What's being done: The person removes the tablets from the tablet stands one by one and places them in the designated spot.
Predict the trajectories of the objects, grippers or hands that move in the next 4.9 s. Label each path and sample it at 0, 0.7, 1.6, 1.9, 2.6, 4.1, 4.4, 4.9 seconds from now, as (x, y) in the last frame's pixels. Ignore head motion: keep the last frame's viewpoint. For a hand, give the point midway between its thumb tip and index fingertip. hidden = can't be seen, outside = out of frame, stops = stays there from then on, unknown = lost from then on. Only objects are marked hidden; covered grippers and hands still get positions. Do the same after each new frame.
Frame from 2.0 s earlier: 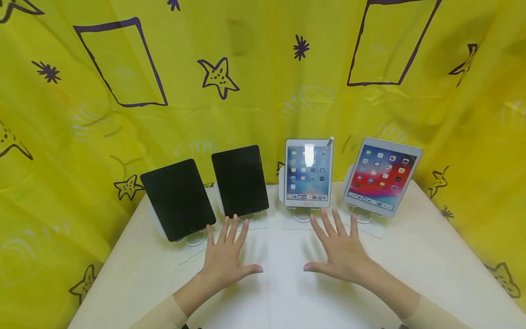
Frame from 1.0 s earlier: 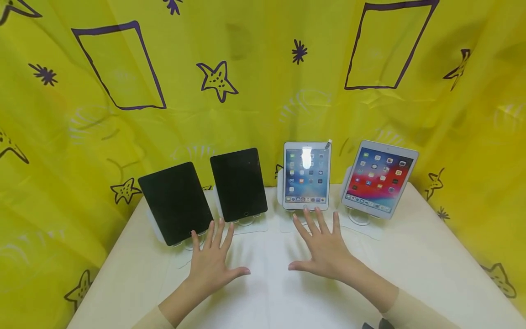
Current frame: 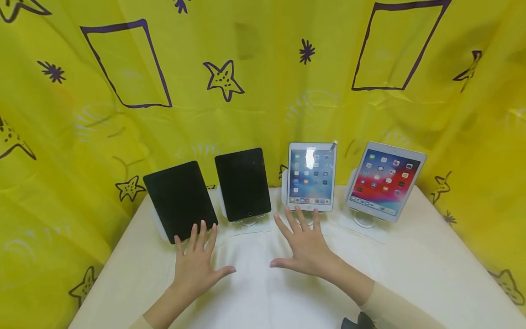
black tablet: (181, 202) (181, 202) (181, 202) (181, 202) (181, 202) (181, 205) (184, 212) (194, 229)
left hand: (229, 248) (216, 246) (187, 226) (177, 216) (166, 208) (161, 212) (161, 218) (170, 231)
right hand: (276, 240) (255, 234) (225, 219) (218, 211) (209, 198) (212, 200) (215, 204) (224, 220)

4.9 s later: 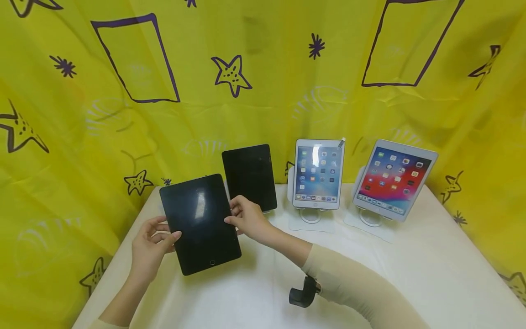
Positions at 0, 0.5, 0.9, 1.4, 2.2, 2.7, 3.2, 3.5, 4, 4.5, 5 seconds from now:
black tablet: (201, 224) (213, 246) (220, 266) (222, 283) (204, 289) (200, 287) (197, 285) (197, 284) (201, 288) stops
left hand: (177, 226) (189, 239) (196, 256) (202, 272) (192, 279) (186, 278) (183, 278) (181, 279) (190, 269) (206, 249) (221, 233)
right hand: (230, 216) (243, 235) (249, 253) (253, 271) (236, 280) (230, 279) (226, 275) (226, 272) (232, 260) (235, 247) (244, 233)

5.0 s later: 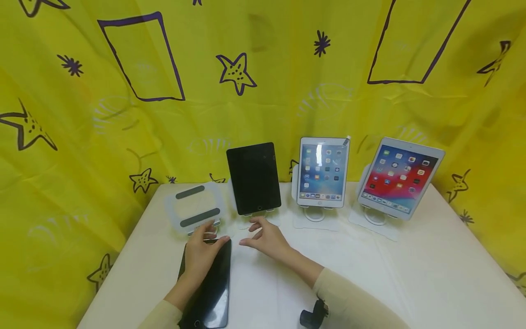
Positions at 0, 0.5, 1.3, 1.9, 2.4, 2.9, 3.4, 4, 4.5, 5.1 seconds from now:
black tablet: (254, 178) (254, 178) (254, 178) (254, 178) (254, 178) (255, 180) (257, 181) (261, 193) (264, 213) (267, 241)
left hand: (226, 231) (239, 214) (238, 188) (242, 179) (242, 182) (241, 183) (243, 184) (245, 194) (245, 214) (247, 239)
right hand: (249, 231) (258, 215) (273, 186) (274, 174) (275, 176) (276, 177) (279, 179) (285, 190) (292, 211) (296, 239)

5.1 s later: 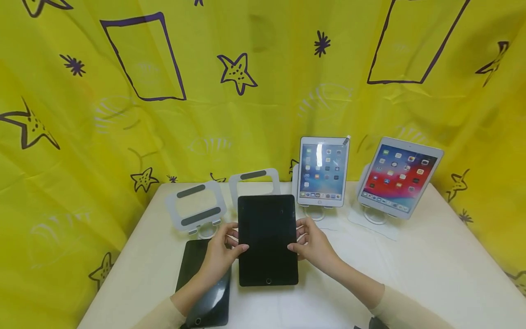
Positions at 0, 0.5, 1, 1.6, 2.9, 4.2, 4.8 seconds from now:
black tablet: (267, 239) (268, 261) (267, 275) (265, 276) (265, 275) (274, 276) (274, 276)
left hand: (247, 238) (248, 256) (247, 270) (247, 273) (250, 261) (276, 210) (292, 184)
right hand: (296, 238) (294, 258) (294, 271) (291, 273) (289, 263) (320, 211) (337, 191)

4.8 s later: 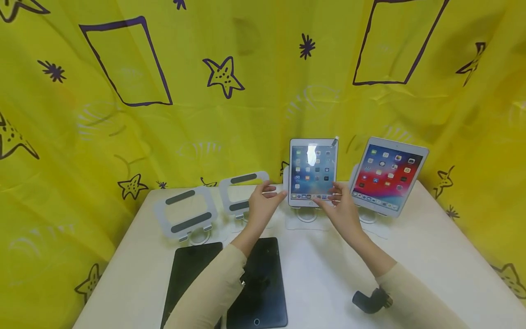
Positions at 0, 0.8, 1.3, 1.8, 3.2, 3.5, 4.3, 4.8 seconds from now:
white tablet with blue screen: (312, 173) (312, 173) (313, 173) (314, 175) (323, 190) (325, 203) (326, 246) (326, 268)
left hand: (282, 186) (293, 179) (297, 174) (299, 177) (305, 195) (307, 209) (308, 249) (308, 267)
right hand: (327, 191) (338, 166) (336, 165) (338, 169) (351, 185) (355, 199) (355, 236) (352, 257)

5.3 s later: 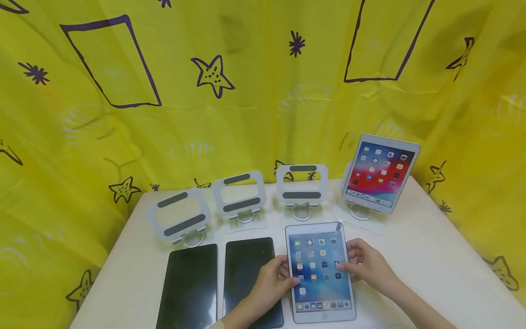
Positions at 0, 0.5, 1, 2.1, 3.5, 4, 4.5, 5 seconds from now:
left hand: (302, 271) (299, 269) (295, 272) (304, 246) (348, 176) (357, 173) stops
right hand: (344, 260) (340, 257) (336, 259) (344, 249) (409, 179) (408, 176) (408, 177) (408, 183)

